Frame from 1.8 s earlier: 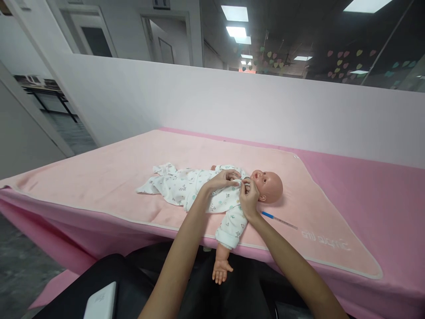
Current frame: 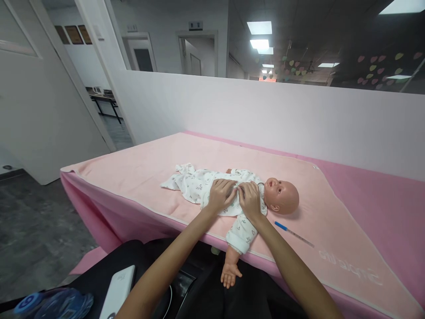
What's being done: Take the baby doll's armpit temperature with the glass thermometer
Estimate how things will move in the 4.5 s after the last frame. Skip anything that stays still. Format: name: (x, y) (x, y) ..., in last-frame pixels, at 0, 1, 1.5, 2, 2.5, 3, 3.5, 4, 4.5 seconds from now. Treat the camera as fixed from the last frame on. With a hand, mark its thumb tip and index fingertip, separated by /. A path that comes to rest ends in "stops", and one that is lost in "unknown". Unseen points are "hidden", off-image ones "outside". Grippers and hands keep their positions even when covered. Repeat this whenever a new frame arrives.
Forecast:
left hand: (235, 189)/(238, 184) (236, 190)/(238, 188) (236, 190)/(238, 188) (235, 189)/(238, 189) (234, 189)/(237, 188) (233, 188)/(235, 189) (234, 189)/(238, 190) (220, 196)/(222, 191) (217, 188)/(220, 185)
right hand: (240, 189)/(237, 189) (241, 189)/(237, 190) (242, 189)/(238, 189) (242, 188)/(238, 189) (243, 188)/(239, 188) (237, 191)/(237, 190) (239, 190)/(239, 191) (228, 192)/(227, 193) (226, 191)/(227, 189)

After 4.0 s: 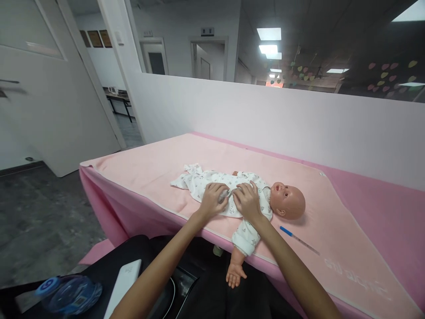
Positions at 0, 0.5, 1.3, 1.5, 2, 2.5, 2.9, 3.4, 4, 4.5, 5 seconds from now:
left hand: (226, 197)/(229, 192) (224, 189)/(227, 187) (230, 193)/(233, 188) (231, 193)/(233, 189) (229, 194)/(230, 193) (230, 194)/(231, 193) (229, 194)/(230, 193) (228, 193)/(229, 195) (215, 187)/(215, 186) (229, 193)/(230, 192) (229, 193)/(226, 197)

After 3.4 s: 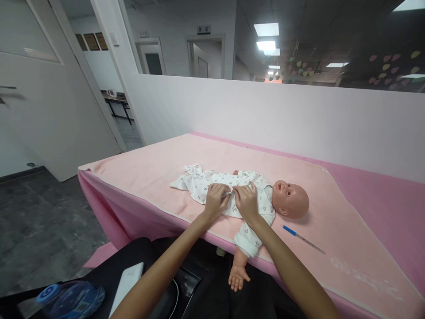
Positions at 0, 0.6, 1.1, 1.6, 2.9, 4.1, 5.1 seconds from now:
glass thermometer in blue-capped case: (303, 239) (303, 239) (303, 239) (303, 239) (303, 239) (303, 239) (301, 225)
left hand: (229, 193)/(230, 195) (215, 187)/(216, 186) (230, 193)/(231, 192) (230, 193)/(227, 197) (224, 189)/(222, 182) (218, 187)/(222, 185) (218, 186)/(222, 185)
right hand: (235, 190)/(231, 190) (236, 190)/(232, 189) (235, 191)/(232, 191) (235, 190)/(232, 190) (241, 191)/(239, 191) (317, 252)/(315, 243) (298, 219)/(299, 216)

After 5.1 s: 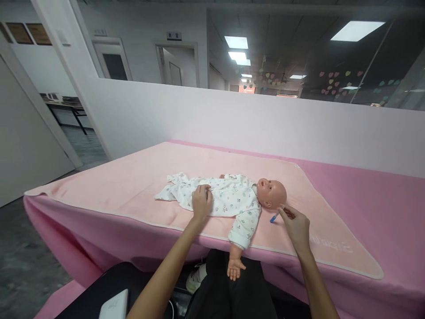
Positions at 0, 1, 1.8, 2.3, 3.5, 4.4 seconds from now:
glass thermometer in blue-capped case: (282, 213) (280, 218) (279, 216) (280, 218) (316, 202) (280, 222)
left hand: (207, 191)/(211, 190) (208, 192)/(211, 191) (208, 192)/(212, 191) (208, 192)/(213, 191) (206, 192)/(211, 191) (250, 189)/(254, 185)
right hand: (279, 208)/(280, 206) (275, 214)/(275, 219) (274, 215)/(275, 218) (273, 216)/(272, 219) (293, 205)/(287, 207) (274, 220)/(269, 222)

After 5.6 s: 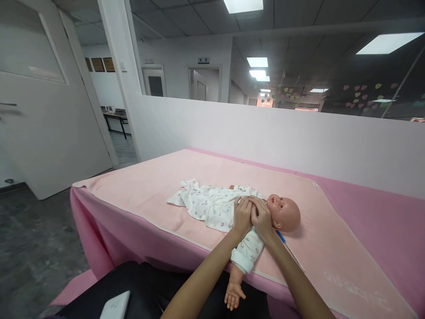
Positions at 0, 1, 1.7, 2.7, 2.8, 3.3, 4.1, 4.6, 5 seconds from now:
left hand: (254, 207)/(257, 204) (256, 207)/(257, 205) (251, 206)/(252, 204) (240, 209)/(243, 208) (240, 209)/(243, 209) (239, 204)/(244, 205) (243, 206)/(243, 206) (230, 207)/(230, 206) (228, 206)/(228, 208)

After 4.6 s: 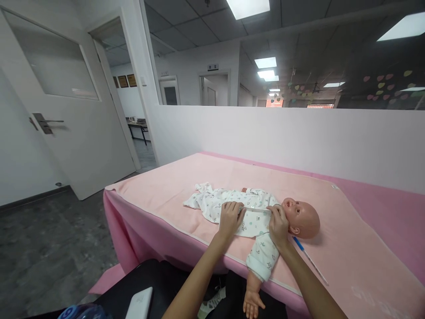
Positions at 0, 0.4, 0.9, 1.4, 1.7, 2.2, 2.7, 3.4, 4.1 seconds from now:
glass thermometer in blue-capped case: (310, 259) (310, 259) (310, 259) (310, 259) (310, 259) (310, 259) (310, 259) (310, 259) (300, 214)
left hand: (244, 209)/(243, 208) (241, 209)/(241, 210) (222, 207)/(228, 201) (269, 203)/(272, 206) (271, 204)/(272, 205) (268, 213)/(267, 213) (267, 209)/(265, 209) (265, 196)/(265, 201) (269, 182)/(266, 184)
right hand: (274, 212)/(266, 209) (274, 212)/(266, 209) (274, 212)/(267, 207) (274, 211)/(272, 202) (304, 235)/(304, 229) unknown

